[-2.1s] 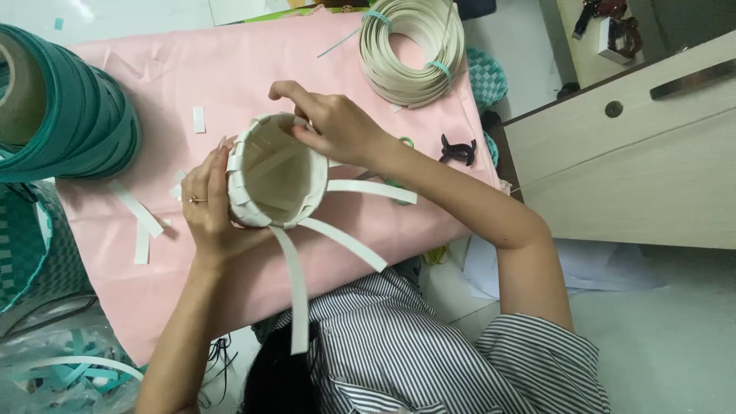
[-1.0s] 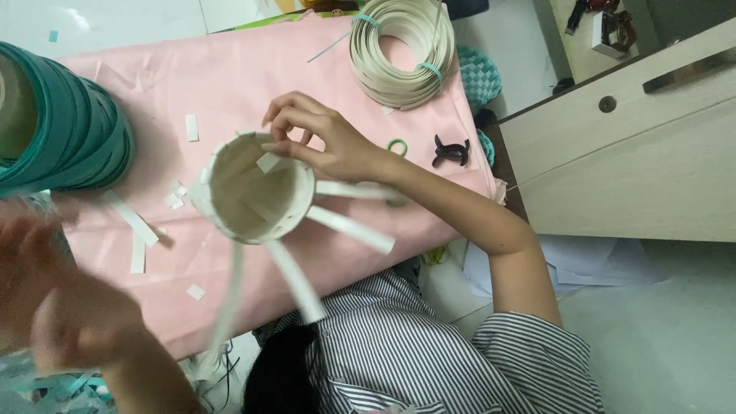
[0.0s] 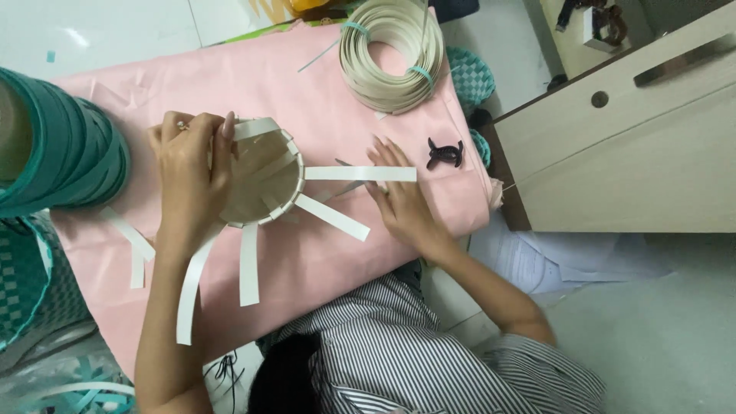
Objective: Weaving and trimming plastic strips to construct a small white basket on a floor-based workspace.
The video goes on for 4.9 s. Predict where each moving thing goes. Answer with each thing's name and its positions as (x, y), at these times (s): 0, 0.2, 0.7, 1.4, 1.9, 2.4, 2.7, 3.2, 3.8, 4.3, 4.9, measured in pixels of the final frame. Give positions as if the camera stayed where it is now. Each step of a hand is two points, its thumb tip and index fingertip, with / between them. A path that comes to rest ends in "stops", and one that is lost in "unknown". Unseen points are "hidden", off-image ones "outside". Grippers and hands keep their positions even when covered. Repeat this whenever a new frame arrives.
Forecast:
small white woven basket: (253, 173) (259, 165) (257, 168) (265, 180) (291, 180) (288, 199) (284, 198) (281, 205) (282, 208) (281, 207) (280, 215)
green-handled scissors: (367, 181) (373, 188) (385, 197) (319, 204) (434, 133) (383, 166) (387, 161) (380, 167) (375, 177) (381, 184) (370, 187)
left hand: (228, 119)/(235, 139) (237, 115)/(243, 135) (228, 124)/(240, 137) (249, 133)/(260, 145) (304, 119)/(300, 136) (333, 149)/(338, 137) (329, 147)/(338, 135) (328, 166)/(335, 155) (330, 167)/(338, 161) (340, 164)/(319, 179) (339, 176)/(317, 187)
right hand: (368, 182)/(367, 151) (390, 203)/(388, 174) (413, 209)/(394, 183) (333, 226)/(314, 214) (439, 176)/(437, 126) (387, 200)/(381, 175) (390, 188)/(381, 172) (382, 196)/(372, 179) (373, 203)/(372, 195) (381, 216)/(376, 189) (368, 221)/(366, 198)

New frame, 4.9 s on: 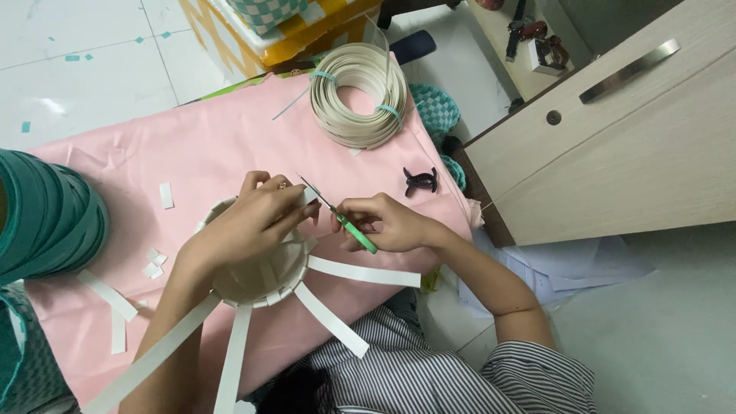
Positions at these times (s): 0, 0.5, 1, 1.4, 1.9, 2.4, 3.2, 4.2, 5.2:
small white woven basket: (258, 254) (253, 260) (248, 262) (247, 261) (246, 261) (251, 255) (258, 245) (284, 259) (284, 259)
green-handled scissors: (340, 219) (338, 222) (335, 224) (333, 222) (330, 221) (337, 204) (328, 199) stops
left hand: (310, 212)/(291, 224) (312, 218)/(294, 228) (307, 219)/(288, 230) (309, 215)/(289, 230) (306, 219)/(287, 233) (298, 196)/(294, 182) (243, 300)/(226, 161) (270, 320)/(275, 212) (274, 320)/(274, 212)
right hand: (342, 250)/(339, 229) (339, 254)/(337, 234) (338, 255)/(339, 238) (335, 256)/(337, 238) (332, 252)/(334, 239) (355, 203)/(344, 177) (289, 211)/(262, 196) (292, 227)/(305, 218) (286, 220)/(291, 219)

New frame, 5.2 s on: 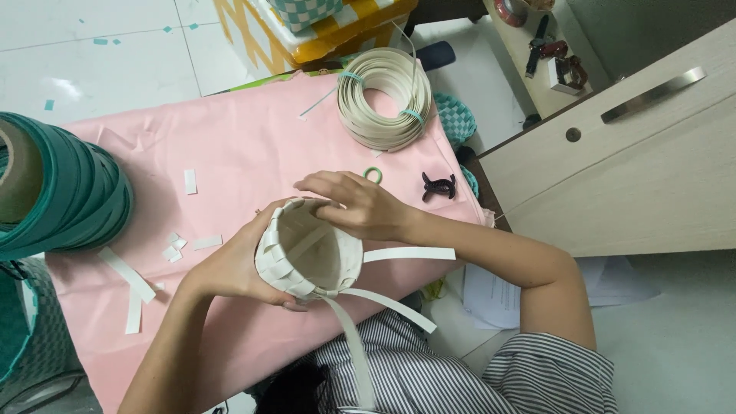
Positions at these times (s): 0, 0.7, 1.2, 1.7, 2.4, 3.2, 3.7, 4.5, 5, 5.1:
small white woven basket: (309, 248) (312, 251) (313, 250) (311, 250) (315, 251) (313, 250) (279, 253) (261, 235) (254, 245) (252, 245)
green-handled scissors: (366, 189) (366, 189) (366, 189) (366, 189) (366, 189) (366, 189) (366, 189) (366, 189) (360, 198) (360, 204)
left hand: (296, 307)/(302, 202) (298, 311)/(302, 208) (307, 312)/(307, 199) (304, 311)/(305, 208) (305, 310)/(304, 208) (305, 308)/(303, 205) (264, 239)/(247, 195) (278, 280)/(281, 227) (299, 245)/(301, 237) (290, 236)/(278, 229)
right hand: (315, 211)/(319, 210) (314, 234)/(308, 225) (327, 210)/(332, 210) (324, 212)/(330, 215) (324, 230)/(318, 197) (326, 216)/(322, 211) (315, 210)/(316, 214) (321, 234)/(322, 237) (362, 212)/(361, 171) (367, 218)/(365, 178)

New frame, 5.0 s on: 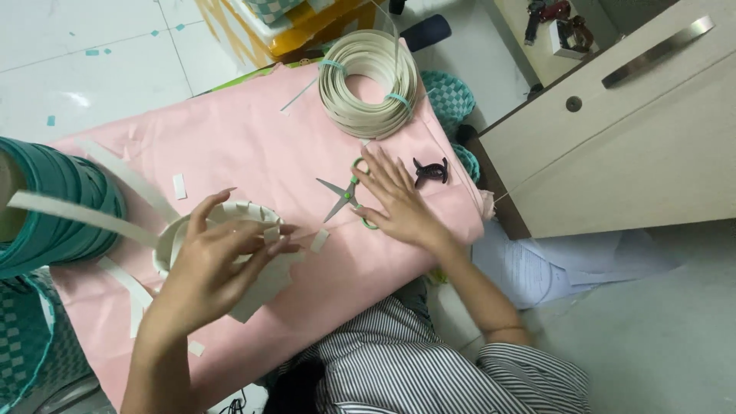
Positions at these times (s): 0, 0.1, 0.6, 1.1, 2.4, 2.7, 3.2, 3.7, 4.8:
small white woven basket: (230, 255) (228, 255) (210, 255) (203, 256) (199, 258) (199, 258) (199, 258) (202, 254) (288, 263)
green-handled scissors: (348, 195) (348, 201) (358, 219) (318, 216) (266, 247) (267, 249) (265, 248) (314, 196) hidden
left hand: (277, 252)/(280, 243) (267, 243)/(255, 237) (229, 199)/(226, 213) (227, 218)/(222, 225) (225, 211)/(223, 230) (224, 214)/(221, 233) (227, 216)/(225, 234) (227, 213)/(223, 227) (274, 356)/(239, 278)
right hand: (355, 208)/(352, 166) (361, 214)/(355, 173) (389, 222)/(378, 210) (325, 230)/(320, 214) (274, 281)/(279, 243) (268, 280)/(278, 247) (264, 279)/(276, 252) (332, 212)/(333, 171) (316, 240)/(312, 224)

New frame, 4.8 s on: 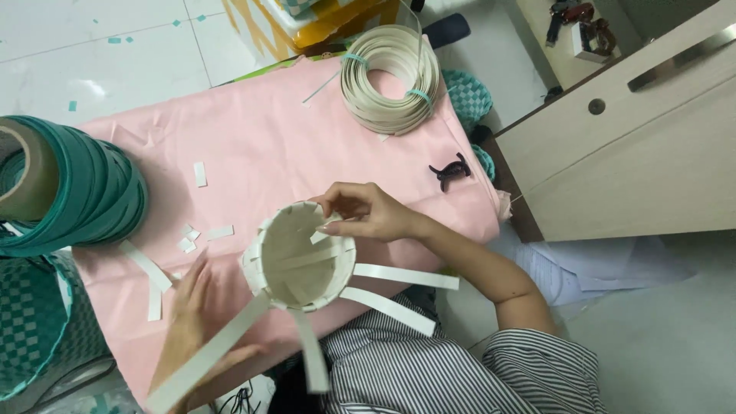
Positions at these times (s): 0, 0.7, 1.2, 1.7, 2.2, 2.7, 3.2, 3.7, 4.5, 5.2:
small white woven basket: (300, 256) (307, 284) (309, 286) (313, 288) (314, 287) (314, 287) (314, 287) (301, 267) (237, 220) (242, 207)
left hand: (280, 350)/(249, 269) (281, 342)/(306, 237) (290, 342)/(300, 252) (304, 343)/(305, 251) (301, 338)/(301, 250) (297, 339)/(301, 250) (299, 343)/(302, 247) (297, 320)/(288, 230) (253, 257)/(195, 182) (257, 241)/(187, 177)
right hand: (329, 234)/(326, 218) (317, 242)/(324, 235) (325, 244)/(312, 235) (307, 249)/(322, 244) (309, 243)/(318, 245) (308, 245)/(317, 249) (328, 245)/(332, 240) (299, 224)/(303, 219) (214, 93)/(221, 81) (320, 245)/(315, 221)

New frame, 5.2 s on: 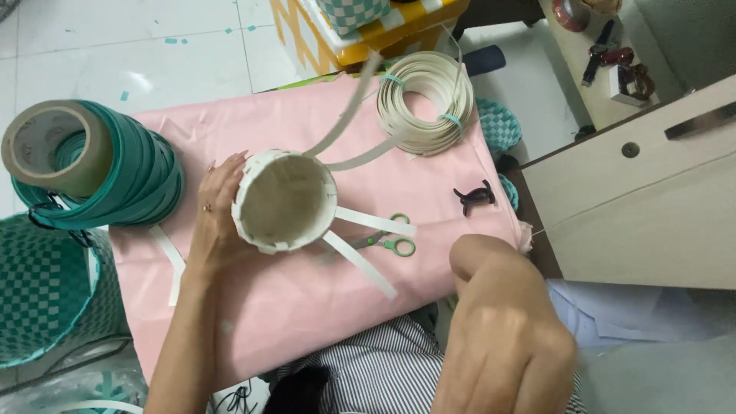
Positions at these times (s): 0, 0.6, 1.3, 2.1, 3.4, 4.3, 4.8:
small white woven basket: (284, 201) (283, 195) (280, 191) (278, 183) (263, 208) stops
left hand: (293, 235)/(241, 168) (264, 203)/(241, 159) (285, 204)/(232, 155) (245, 180)/(222, 165) (242, 249)/(231, 176) (247, 249)/(232, 175) (241, 253)/(231, 177)
right hand: (369, 236)/(366, 214) (384, 183)/(381, 172) (399, 232)/(384, 202) (322, 147)/(303, 123) (284, 182)/(276, 187) (285, 172)/(256, 171) (288, 171)/(255, 171)

